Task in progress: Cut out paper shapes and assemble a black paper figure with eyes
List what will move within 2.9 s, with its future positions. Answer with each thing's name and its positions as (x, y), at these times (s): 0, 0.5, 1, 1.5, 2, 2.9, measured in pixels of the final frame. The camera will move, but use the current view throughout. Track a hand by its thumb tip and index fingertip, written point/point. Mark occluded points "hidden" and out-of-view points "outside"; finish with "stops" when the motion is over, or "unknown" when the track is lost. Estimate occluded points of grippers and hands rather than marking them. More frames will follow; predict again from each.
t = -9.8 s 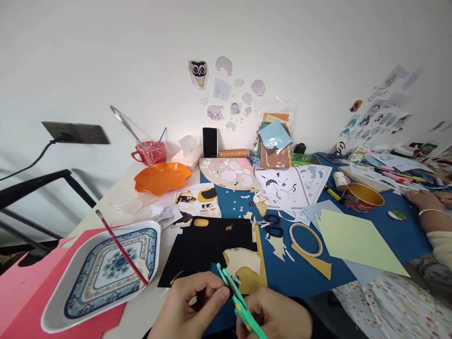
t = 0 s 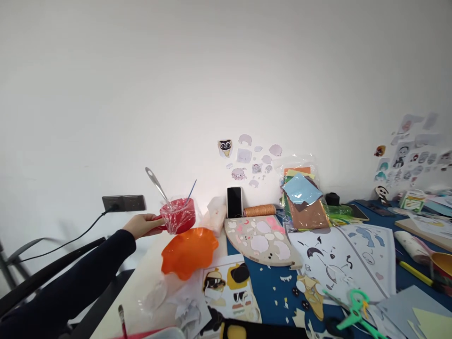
red cup with plastic wrap and spoon: (179, 216) (241, 280) outside (262, 325) outside (238, 296)
left hand: (166, 216)/(162, 224) (224, 283)/(202, 290) outside outside outside (227, 320)/(220, 303)

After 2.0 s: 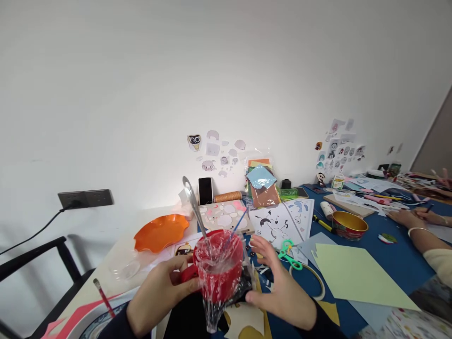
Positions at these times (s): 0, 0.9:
red cup with plastic wrap and spoon: (219, 266) (197, 248)
left hand: (210, 280)/(201, 279) (186, 261)/(183, 256)
right hand: (251, 293)/(255, 240) (286, 271)/(279, 257)

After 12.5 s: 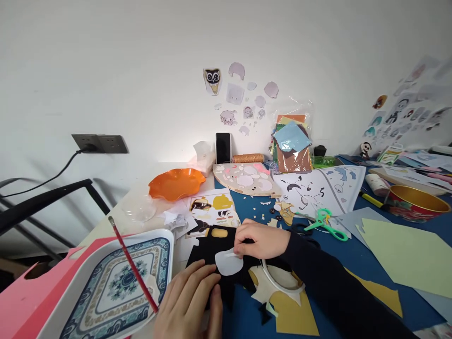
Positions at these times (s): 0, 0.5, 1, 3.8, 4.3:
white paper cutout: (229, 262) (225, 265) (226, 264) (242, 271) (244, 278)
right hand: (235, 251)/(239, 259) (226, 264)/(234, 267) (224, 270)/(243, 259) (262, 244)/(244, 234) (253, 284)/(252, 296)

